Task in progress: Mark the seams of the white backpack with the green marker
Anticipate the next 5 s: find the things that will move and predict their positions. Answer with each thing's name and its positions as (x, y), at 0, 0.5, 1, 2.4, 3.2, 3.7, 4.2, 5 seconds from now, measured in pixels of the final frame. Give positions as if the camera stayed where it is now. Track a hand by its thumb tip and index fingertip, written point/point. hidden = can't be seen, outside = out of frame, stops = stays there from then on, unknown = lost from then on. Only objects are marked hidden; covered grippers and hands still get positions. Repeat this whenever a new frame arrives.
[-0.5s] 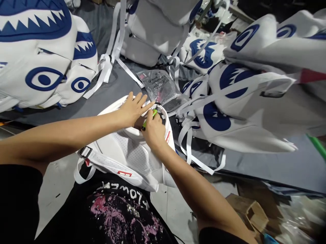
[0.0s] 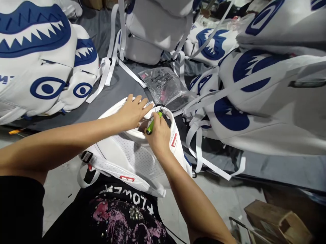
white backpack with red labels: (138, 147) (139, 147) (137, 146) (136, 145) (135, 145) (136, 146) (138, 148) (144, 150)
green marker-like tool: (153, 123) (152, 136) (151, 136) (147, 136) (145, 134) (147, 135) (141, 131) (141, 131)
left hand: (141, 122)/(152, 105) (141, 121)/(152, 106) (141, 120)/(152, 107) (142, 118)/(151, 108) (140, 116)/(148, 109) (141, 119)/(151, 108) (128, 125)/(149, 100) (123, 117)/(142, 94)
right hand: (149, 128)/(152, 114) (148, 137)/(146, 131) (146, 136)/(140, 132) (146, 135)/(140, 133) (140, 132)/(140, 129) (141, 132)/(139, 129) (137, 132)/(135, 126) (137, 130)/(135, 124)

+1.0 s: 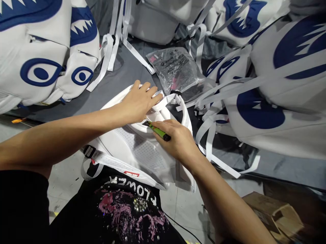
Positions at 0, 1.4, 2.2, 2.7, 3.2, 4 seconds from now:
white backpack with red labels: (143, 140) (141, 140) (140, 139) (141, 140) (143, 143) (150, 146)
green marker-like tool: (159, 131) (154, 131) (152, 128) (154, 129) (148, 126) (148, 125)
left hand: (147, 112)/(162, 96) (149, 110)/(160, 98) (146, 107)/(157, 99) (148, 110)/(160, 99) (133, 118)/(159, 88) (127, 109)/(150, 81)
right hand: (153, 131)/(146, 126) (153, 130)/(146, 127) (147, 127)/(146, 123) (147, 127)/(145, 123) (144, 126)/(141, 119) (144, 125)/(141, 118)

